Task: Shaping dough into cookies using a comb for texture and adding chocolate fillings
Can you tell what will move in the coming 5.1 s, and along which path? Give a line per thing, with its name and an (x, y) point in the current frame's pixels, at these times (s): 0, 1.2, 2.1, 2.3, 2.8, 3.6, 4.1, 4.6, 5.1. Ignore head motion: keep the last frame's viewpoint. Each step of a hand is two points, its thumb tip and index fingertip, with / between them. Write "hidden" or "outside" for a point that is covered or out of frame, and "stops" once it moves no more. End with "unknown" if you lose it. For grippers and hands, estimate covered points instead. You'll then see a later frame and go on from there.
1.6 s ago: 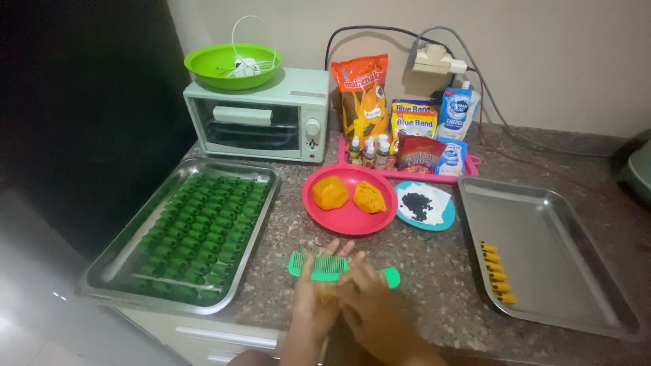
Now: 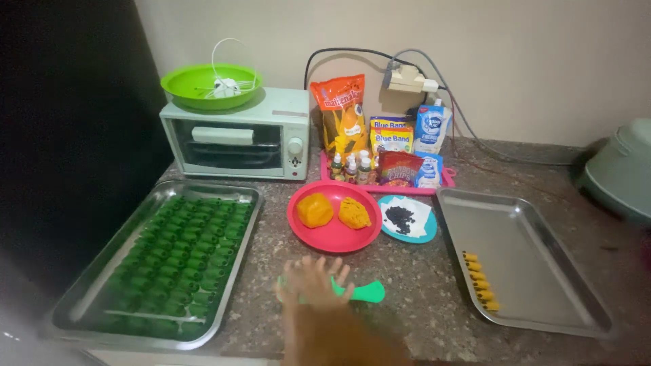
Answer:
green plastic comb: (332, 291) (293, 279) (288, 284) (293, 284) (295, 285) (300, 286) stops
small yellow dough cookie: hidden (290, 298) (294, 309) (295, 311) (284, 298) (281, 286) (280, 281) (282, 289) hidden
left hand: (286, 277)/(312, 257) (262, 271)/(286, 253) (248, 283)/(276, 249) (249, 283)/(278, 251) (254, 280)/(286, 253) (257, 276)/(299, 252) (271, 281)/(281, 278) (265, 274)/(293, 252) (269, 270)/(301, 248)
right hand: (305, 312)/(274, 265) (267, 237)/(271, 204) (270, 267)/(285, 228) (312, 262)/(304, 240) (287, 294)/(286, 291) (263, 235)/(276, 229) (279, 281)/(279, 264) (278, 293)/(277, 288) (264, 247)/(271, 240)

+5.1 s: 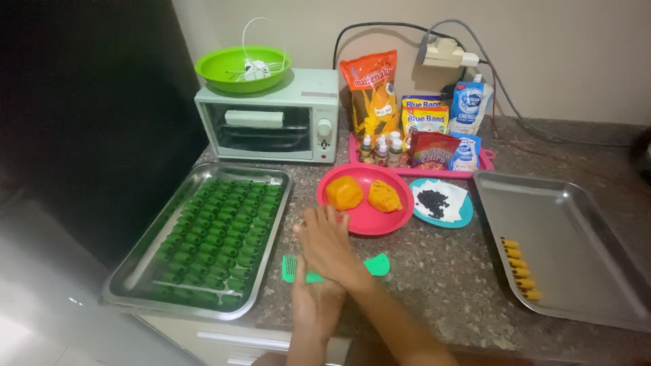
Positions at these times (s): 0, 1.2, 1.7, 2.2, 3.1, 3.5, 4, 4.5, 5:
left hand: (301, 250)/(333, 230) (305, 255)/(330, 237) (306, 248)/(331, 233) (304, 248)/(334, 235) (313, 247)/(340, 234) (308, 250)/(335, 236) (309, 251)/(333, 234) (307, 255)/(325, 253) (306, 252)/(334, 236)
right hand: (297, 228)/(302, 221) (319, 269)/(322, 261) (412, 231)/(397, 237) (450, 212)/(445, 216) (453, 211)/(449, 208) (357, 239)/(360, 235) (316, 262)/(317, 258) (316, 264)/(312, 263) (421, 189)/(426, 192)

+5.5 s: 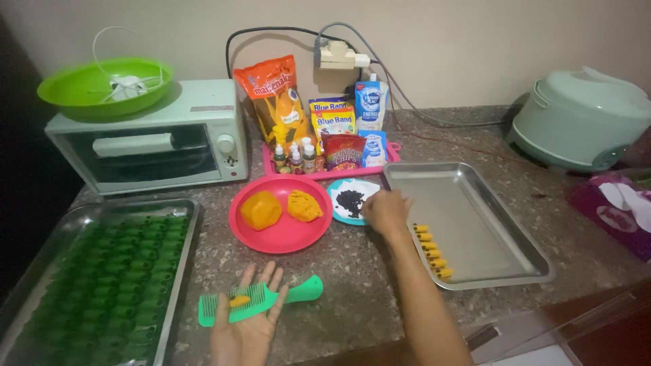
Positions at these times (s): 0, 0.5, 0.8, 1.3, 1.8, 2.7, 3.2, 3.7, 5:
green plastic comb: (260, 300) (261, 300) (261, 298) (262, 302) (258, 302) (259, 303) (246, 312) (269, 300) (269, 298)
small yellow dough cookie: (239, 301) (241, 300) (237, 300) (237, 304) (236, 303) (233, 304) (260, 299) (436, 212) (424, 219)
left hand: (222, 286)/(253, 266) (223, 286)/(254, 264) (222, 290)/(251, 264) (225, 294)/(253, 284) (221, 295)/(254, 279) (217, 295)/(248, 267) (213, 292)/(249, 269) (214, 288)/(249, 267) (241, 269)/(247, 266)
right hand: (372, 209)/(365, 212) (371, 206)/(366, 214) (355, 206)/(356, 207) (229, 308)/(232, 313) (226, 308)/(224, 301) (233, 311)/(231, 297) (260, 302)/(262, 296) (435, 214)/(437, 210) (435, 217)/(428, 219)

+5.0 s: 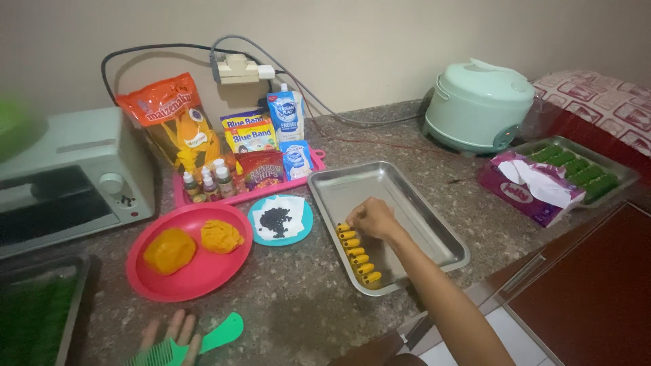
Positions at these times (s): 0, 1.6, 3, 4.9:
green plastic comb: (185, 349) (170, 360) (160, 360) outside
small yellow dough cookie: (344, 227) (331, 238) stops
left hand: (141, 326)/(154, 318) (107, 364)/(158, 321) outside/(147, 324) outside/(111, 328)
right hand: (354, 222)/(347, 226) (223, 230)/(227, 234) outside outside/(44, 333)

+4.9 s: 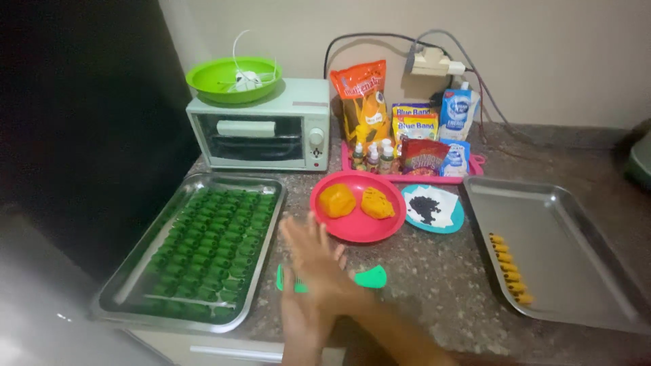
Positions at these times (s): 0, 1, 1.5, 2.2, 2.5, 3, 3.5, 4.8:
green plastic comb: (331, 279) (336, 277) (320, 271) (305, 271) (318, 267) (325, 281) (345, 291) (347, 292)
small yellow dough piece: hidden hidden hidden (318, 298) (321, 297) (316, 289) (334, 284) (335, 282)
left hand: (292, 259)/(310, 237) (287, 264)/(316, 240) (276, 262)/(311, 233) (262, 278)/(287, 235) (268, 273)/(299, 234) (280, 276)/(314, 244) (310, 279)/(335, 246) (320, 277)/(339, 262)
right hand: (299, 259)/(291, 219) (289, 260)/(286, 225) (299, 254)/(309, 219) (313, 227)/(325, 194) (326, 293)/(324, 281) (315, 292)/(311, 272) (326, 233)/(322, 219) (333, 236)/(321, 231)

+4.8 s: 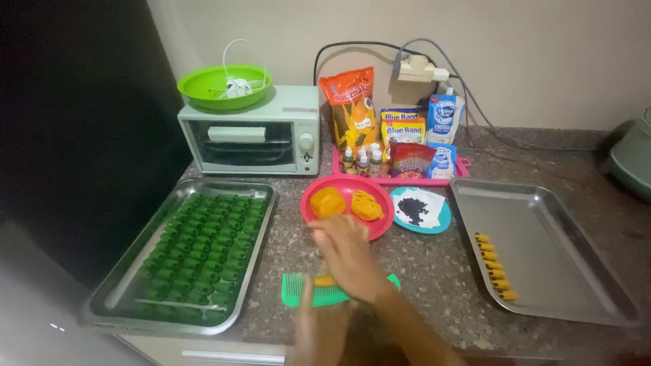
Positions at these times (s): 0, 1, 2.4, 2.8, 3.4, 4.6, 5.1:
green plastic comb: (337, 291) (336, 285) (324, 278) (322, 277) (320, 273) (326, 277) (324, 277)
small yellow dough piece: (324, 281) (323, 277) (315, 286) (312, 285) (310, 280) (314, 297) hidden
left hand: (311, 277)/(329, 262) (304, 269)/(330, 247) (293, 265)/(318, 245) (294, 266)/(318, 246) (289, 262)/(313, 241) (290, 260)/(322, 242) (340, 284)/(290, 247)
right hand: (320, 234)/(310, 230) (328, 281)/(326, 272) (325, 283)/(320, 287) (319, 282)/(329, 287) (369, 194)/(366, 196) (286, 249)/(274, 239) (278, 267)/(265, 243)

